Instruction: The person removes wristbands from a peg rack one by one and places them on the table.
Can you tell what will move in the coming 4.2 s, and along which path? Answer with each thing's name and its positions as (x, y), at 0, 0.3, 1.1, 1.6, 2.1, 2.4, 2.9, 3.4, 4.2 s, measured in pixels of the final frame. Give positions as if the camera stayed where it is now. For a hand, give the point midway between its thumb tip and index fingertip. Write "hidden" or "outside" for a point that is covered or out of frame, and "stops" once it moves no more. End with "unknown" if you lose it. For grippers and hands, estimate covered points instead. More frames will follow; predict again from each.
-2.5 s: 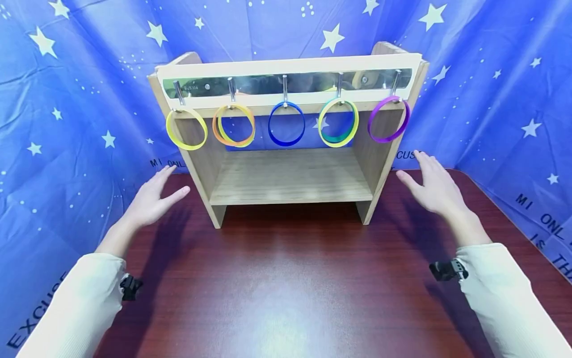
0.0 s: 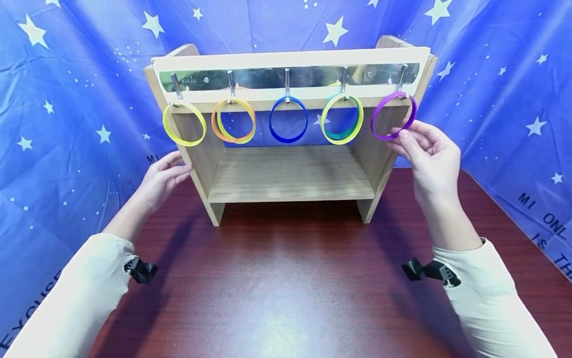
purple wristband: (394, 116) (394, 118) (405, 108) (398, 112) (373, 133) (355, 160) (348, 186) (341, 212) (345, 242)
right hand: (406, 126) (409, 127) (428, 114) (424, 115) (398, 131) (379, 154) (370, 181) (358, 206) (360, 235)

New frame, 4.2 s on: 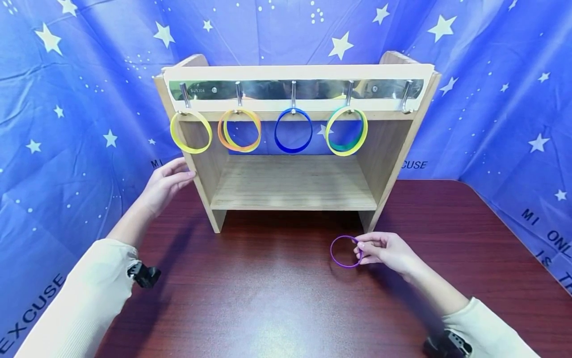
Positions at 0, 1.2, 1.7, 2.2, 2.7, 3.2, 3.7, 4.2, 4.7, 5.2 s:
purple wristband: (347, 252) (366, 263) stops
right hand: (362, 246) (381, 259) (382, 252) (374, 231) (364, 206) (368, 188) (376, 166) (372, 153) (369, 146) (364, 146)

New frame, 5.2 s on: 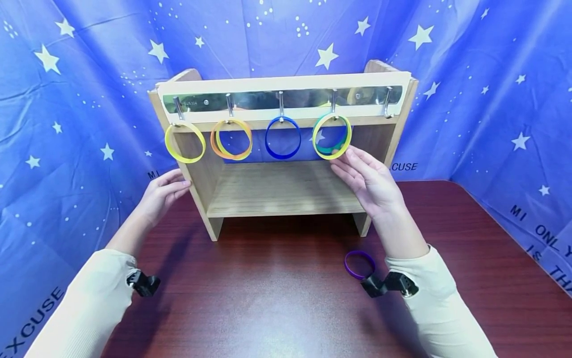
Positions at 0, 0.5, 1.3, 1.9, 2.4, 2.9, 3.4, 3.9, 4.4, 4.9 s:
yellow wristband: (332, 136) (333, 137) (336, 135) (323, 163) (320, 190) (320, 209) (320, 223) (318, 235) (320, 251) (323, 261)
right hand: (350, 149) (349, 149) (356, 141) (344, 161) (339, 186) (340, 206) (338, 220) (334, 230) (335, 242) (336, 252)

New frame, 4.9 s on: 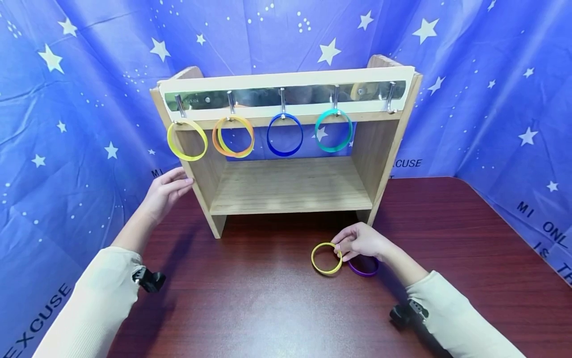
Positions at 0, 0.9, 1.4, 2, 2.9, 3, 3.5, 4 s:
right hand: (339, 249) (342, 242) (342, 222) (340, 185) (350, 152) (351, 149) (353, 139) (358, 134)

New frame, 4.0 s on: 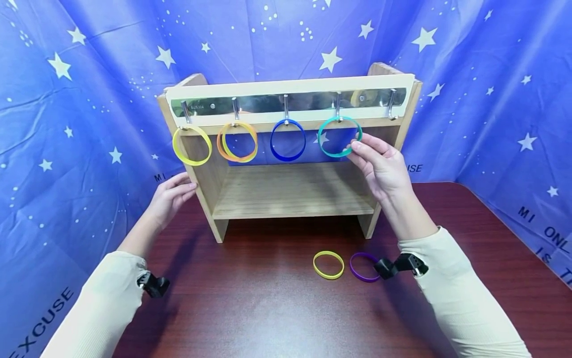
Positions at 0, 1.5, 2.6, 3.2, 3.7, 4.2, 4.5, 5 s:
teal wristband: (340, 137) (312, 176) (293, 215) (289, 240) (296, 253) (294, 264) (293, 262) (297, 266)
right hand: (360, 139) (334, 176) (310, 214) (306, 235) (308, 244) (306, 253) (308, 254) (311, 252)

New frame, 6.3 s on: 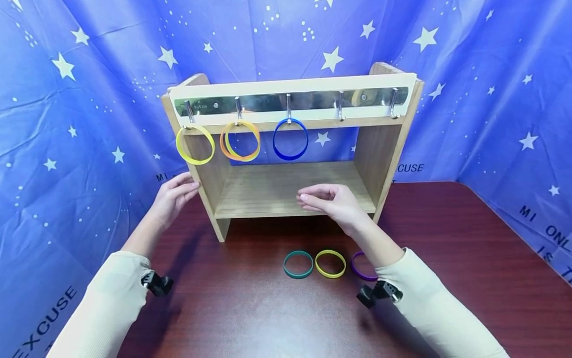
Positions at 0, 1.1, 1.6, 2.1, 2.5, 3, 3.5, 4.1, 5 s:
blue wristband: (290, 139) (290, 139) (290, 139) (290, 139) (289, 139) (288, 140) (286, 145) (279, 179) (261, 223)
right hand: (306, 197) (309, 164) (310, 154) (311, 152) (308, 151) (309, 146) (309, 150) (301, 178) (278, 214)

